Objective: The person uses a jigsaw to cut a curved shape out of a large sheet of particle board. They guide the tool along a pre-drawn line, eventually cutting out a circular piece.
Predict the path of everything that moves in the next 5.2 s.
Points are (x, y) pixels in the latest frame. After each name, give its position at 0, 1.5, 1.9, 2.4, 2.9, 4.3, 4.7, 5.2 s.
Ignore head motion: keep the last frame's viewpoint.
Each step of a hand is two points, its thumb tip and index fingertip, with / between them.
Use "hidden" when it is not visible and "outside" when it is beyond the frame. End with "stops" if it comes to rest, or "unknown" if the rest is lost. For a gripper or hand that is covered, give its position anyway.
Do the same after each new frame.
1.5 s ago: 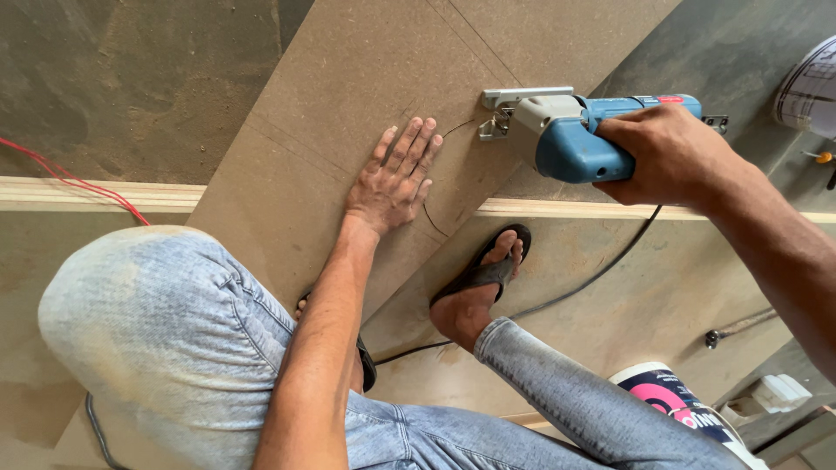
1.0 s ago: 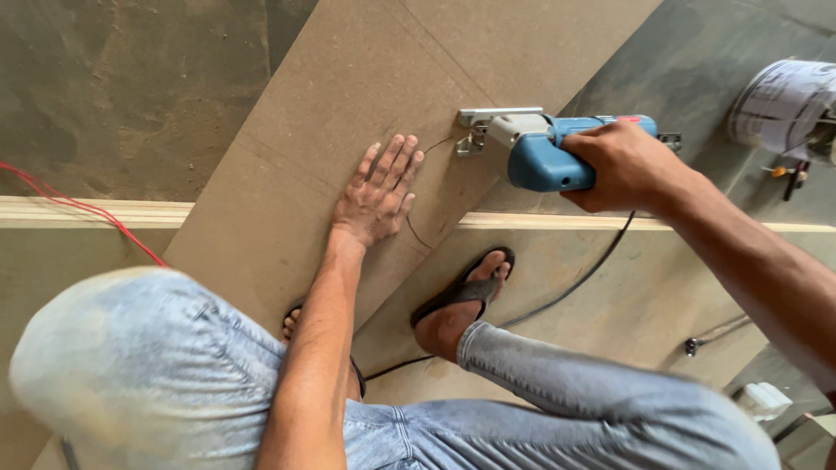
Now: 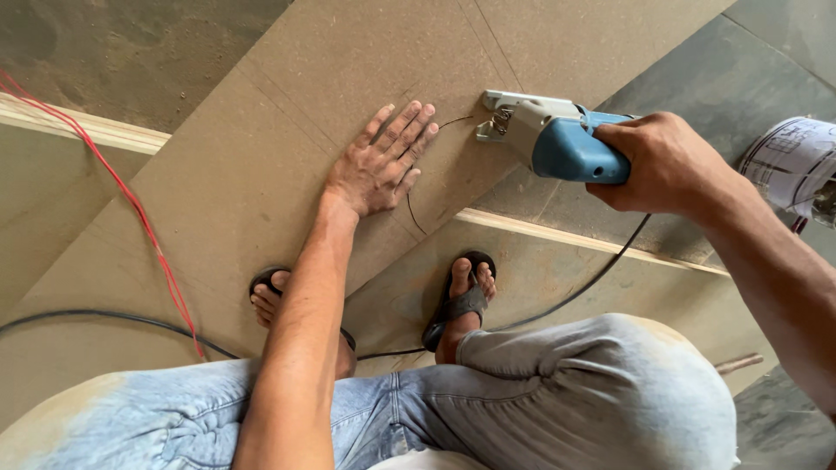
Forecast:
blue and grey jigsaw: (568, 138) (583, 151) (594, 146) (591, 146) (584, 146) (596, 149) stops
left hand: (416, 171)/(434, 122) (487, 150)/(505, 84) (492, 146)/(514, 79) (490, 146)/(512, 80) (487, 147)/(507, 81) (491, 140)/(514, 82) stops
right hand: (595, 183)/(587, 151) (599, 191)/(594, 154) (608, 188)/(616, 166) (603, 189)/(605, 167) (599, 190)/(600, 163) (604, 192)/(610, 167) (604, 195)/(614, 170) (602, 197)/(613, 175)

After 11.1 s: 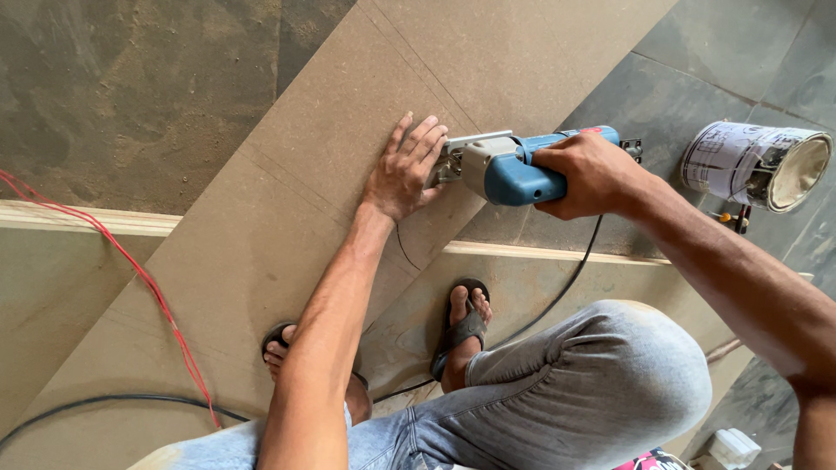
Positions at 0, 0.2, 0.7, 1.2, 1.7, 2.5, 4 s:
right hand: (545, 199)/(537, 180) (544, 198)/(539, 180) (543, 199)/(534, 174) (542, 198)/(534, 173) (540, 194)/(531, 172) (540, 186)/(529, 163) (536, 182)/(522, 154)

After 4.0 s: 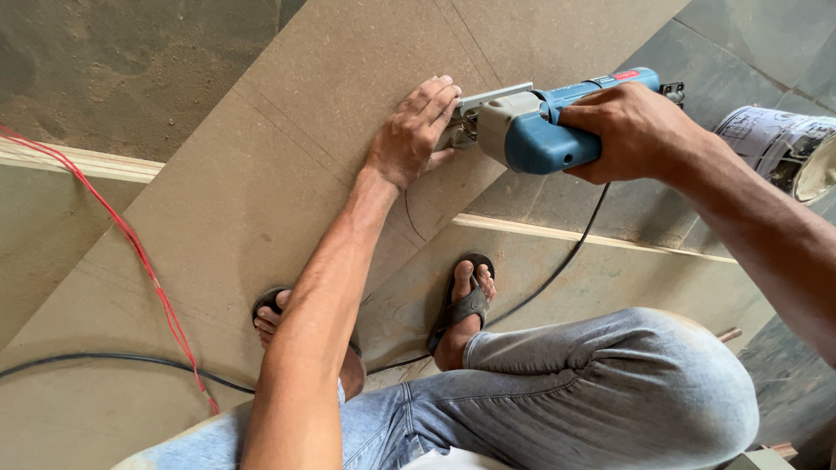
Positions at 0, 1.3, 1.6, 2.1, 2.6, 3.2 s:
blue and grey jigsaw: (553, 127) (547, 124) (543, 123) (529, 129) (607, 220) (678, 214)
long brown particle board sheet: (321, 166) (321, 166) (321, 166) (322, 141) (358, 180) (375, 237)
left hand: (449, 153)/(458, 96) (450, 151)/(454, 87) (450, 144)/(449, 89) (424, 115)/(432, 79) (409, 93)/(420, 57) (417, 132)/(433, 92)
right hand: (567, 162)/(557, 128) (565, 158)/(559, 133) (560, 156)/(558, 132) (552, 165)/(540, 138) (625, 262)/(631, 228) (707, 242)/(710, 225)

